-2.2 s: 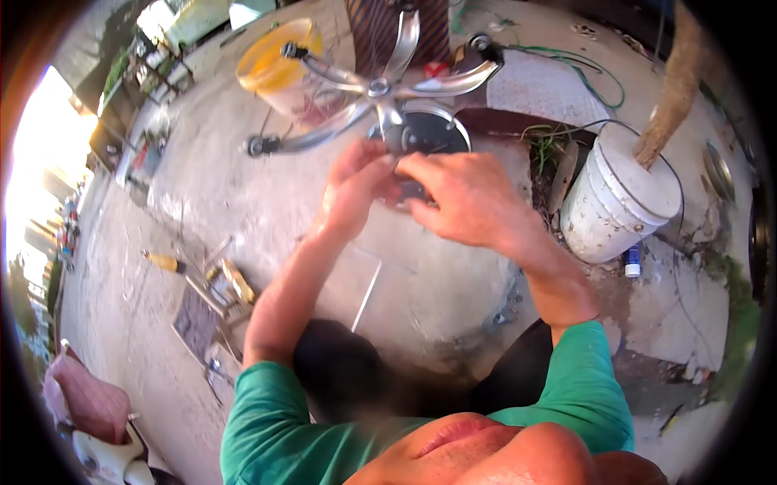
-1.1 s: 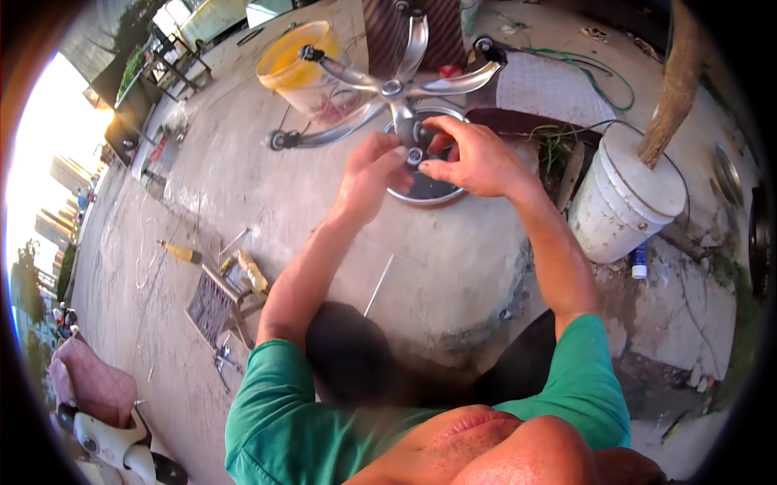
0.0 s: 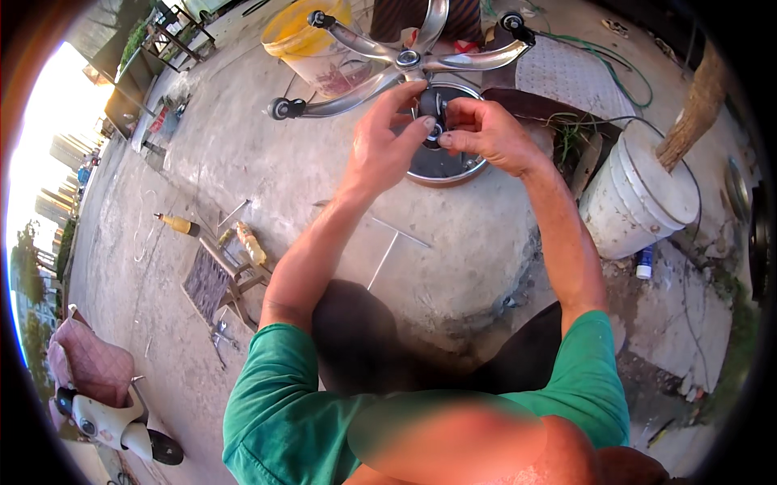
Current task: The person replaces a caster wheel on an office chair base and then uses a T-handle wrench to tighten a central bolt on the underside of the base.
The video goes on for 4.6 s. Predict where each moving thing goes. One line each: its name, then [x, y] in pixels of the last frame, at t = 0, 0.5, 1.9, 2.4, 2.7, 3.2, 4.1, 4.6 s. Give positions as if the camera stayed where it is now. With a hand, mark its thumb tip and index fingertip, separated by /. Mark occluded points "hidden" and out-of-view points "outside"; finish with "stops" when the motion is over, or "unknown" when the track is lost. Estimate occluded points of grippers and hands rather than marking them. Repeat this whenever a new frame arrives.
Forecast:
left hand: [427, 123]/[419, 86] [411, 141]/[419, 123] [421, 147]/[426, 129] [422, 144]/[424, 126] [425, 144]/[425, 129] [422, 128]/[418, 119] [424, 128]/[426, 114] [424, 133]/[425, 116]
right hand: [441, 143]/[436, 126] [444, 138]/[438, 119] [441, 109]/[437, 93] [436, 115]/[432, 89] [439, 110]/[434, 96] [440, 118]/[436, 99] [444, 126]/[441, 102] [440, 125]/[438, 106]

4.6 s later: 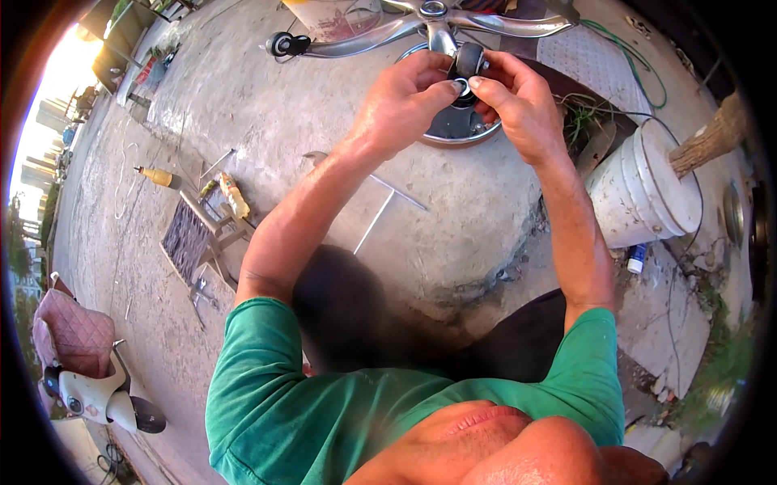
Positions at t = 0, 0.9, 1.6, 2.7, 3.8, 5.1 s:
left hand: [453, 86]/[453, 69] [444, 71]/[454, 64] [453, 82]/[457, 66] [443, 84]/[449, 69] [441, 84]/[444, 75] [434, 88]/[436, 67]
right hand: [475, 81]/[470, 60] [470, 82]/[467, 70] [473, 86]/[468, 66] [462, 96]/[461, 62] [468, 91]/[462, 61] [456, 93]/[455, 64]

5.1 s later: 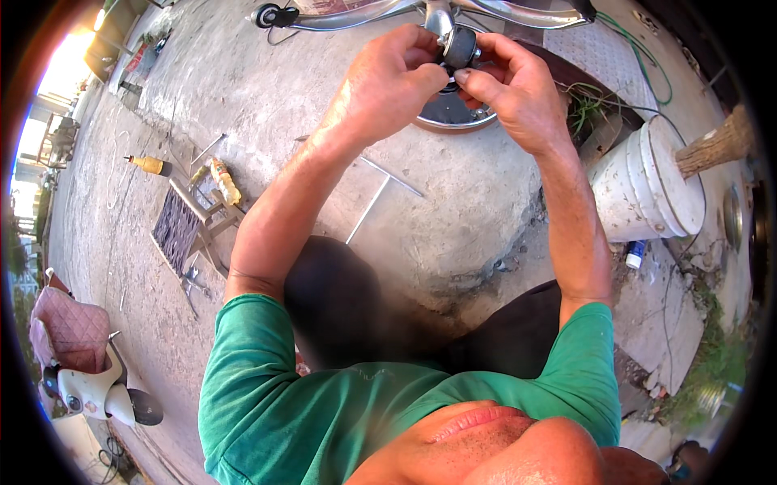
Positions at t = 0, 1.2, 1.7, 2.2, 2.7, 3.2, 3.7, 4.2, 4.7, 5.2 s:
black swivel caster wheel: [458, 53] [485, 50] [476, 51] [475, 52] [468, 51] [460, 51] [457, 51] [458, 54] [455, 52] [448, 50]
left hand: [435, 70]/[438, 48] [460, 68]/[468, 50] [456, 65]/[461, 49] [454, 63]/[460, 49] [450, 63]/[459, 48] [448, 69]/[456, 44] [440, 69]/[438, 48] [420, 77]/[425, 50] [435, 90]/[445, 70] [426, 93]/[440, 73]
right hand: [460, 77]/[460, 45] [474, 65]/[466, 38] [488, 74]/[477, 39] [474, 75]/[475, 36] [469, 80]/[471, 36] [472, 77]/[467, 36] [467, 78]/[464, 36] [462, 80]/[461, 47] [462, 82]/[456, 56] [454, 79]/[441, 64]

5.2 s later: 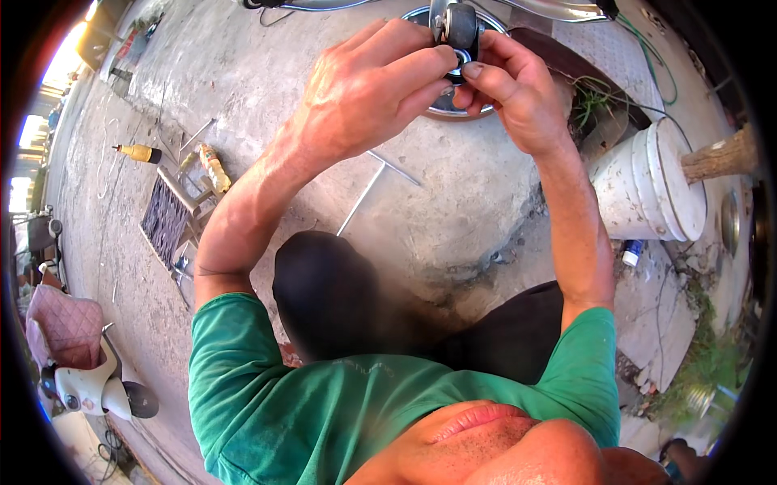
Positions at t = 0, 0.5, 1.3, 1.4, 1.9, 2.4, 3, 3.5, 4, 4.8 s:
chrome five-legged chair base: [443, 5] [443, 5] outside outside [446, 1] [443, 5] outside outside outside outside
left hand: [432, 81]/[450, 59] [428, 81]/[441, 59] [438, 64]/[431, 54] [439, 60]/[430, 51] [444, 57]/[436, 57] [443, 57]/[434, 51] [442, 60]/[433, 56] [436, 63]/[432, 57] [434, 70]/[429, 60] [424, 103]/[432, 67]
right hand: [465, 66]/[450, 49] [463, 64]/[449, 50] [450, 61]/[445, 53] [452, 58]/[448, 52] [458, 54]/[452, 57] [460, 55]/[453, 53] [454, 58]/[454, 52] [451, 60]/[449, 53] [449, 58]/[450, 57] [456, 59]/[464, 39]

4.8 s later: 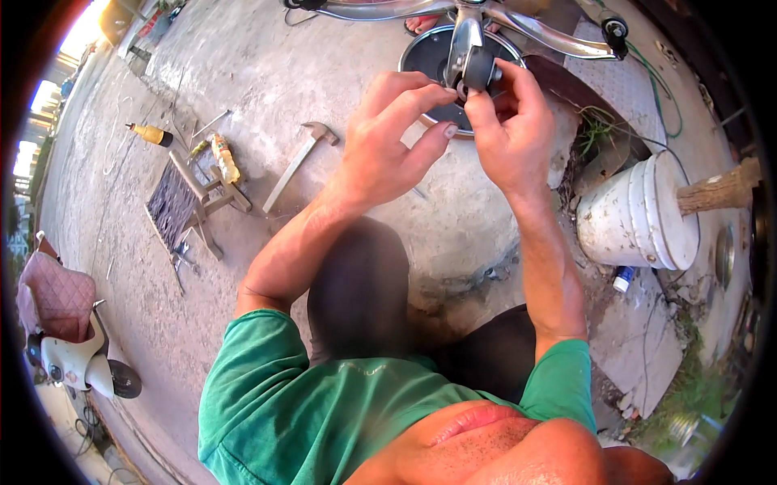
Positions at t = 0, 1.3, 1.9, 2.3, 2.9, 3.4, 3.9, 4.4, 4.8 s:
black swivel caster wheel: [477, 73] [534, 157] [526, 160] [524, 160] [521, 160] [517, 164] [518, 165] [513, 164] [510, 167]
chrome five-legged chair base: [471, 5] [471, 5] [471, 5] [471, 5] [471, 5] [485, 31] [489, 32] [483, 31] [481, 29]
left hand: [439, 124]/[450, 93] [455, 129]/[461, 89] [449, 127]/[454, 90] [444, 126]/[454, 90] [444, 117]/[451, 92] [451, 89]/[454, 74] [445, 83]/[450, 67] [451, 88]/[454, 73] [449, 89]/[453, 75]
right hand: [472, 87]/[481, 69] [520, 167]/[518, 153] [512, 169]/[510, 160] unknown

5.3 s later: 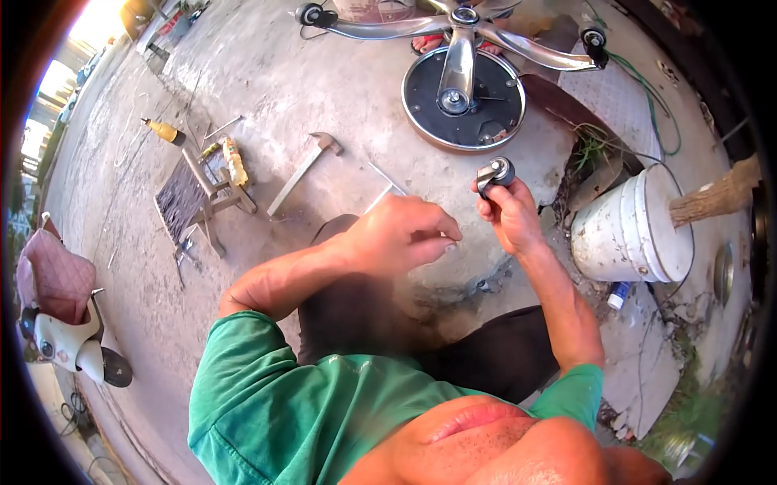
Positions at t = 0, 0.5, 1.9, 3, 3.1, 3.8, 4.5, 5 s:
black swivel caster wheel: [495, 176] [493, 178] [491, 179] [491, 182] [490, 182] [532, 119] [480, 77] [473, 78]
chrome five-legged chair base: [464, 17] [464, 17] [444, 28] [450, 35] stops
left hand: [441, 248]/[453, 240] [437, 230]/[449, 212] [412, 141]/[447, 101] [433, 134]/[434, 120] [432, 142]/[434, 128] [439, 156]/[443, 143] [435, 143]/[438, 134] [441, 109]/[440, 89]
right hand: [487, 185]/[483, 177] [485, 186]/[480, 179] [485, 190]/[478, 184] [482, 192]/[476, 184] [482, 192]/[477, 185] [517, 127]/[514, 117] [464, 87]/[466, 72] [461, 94]/[467, 81]

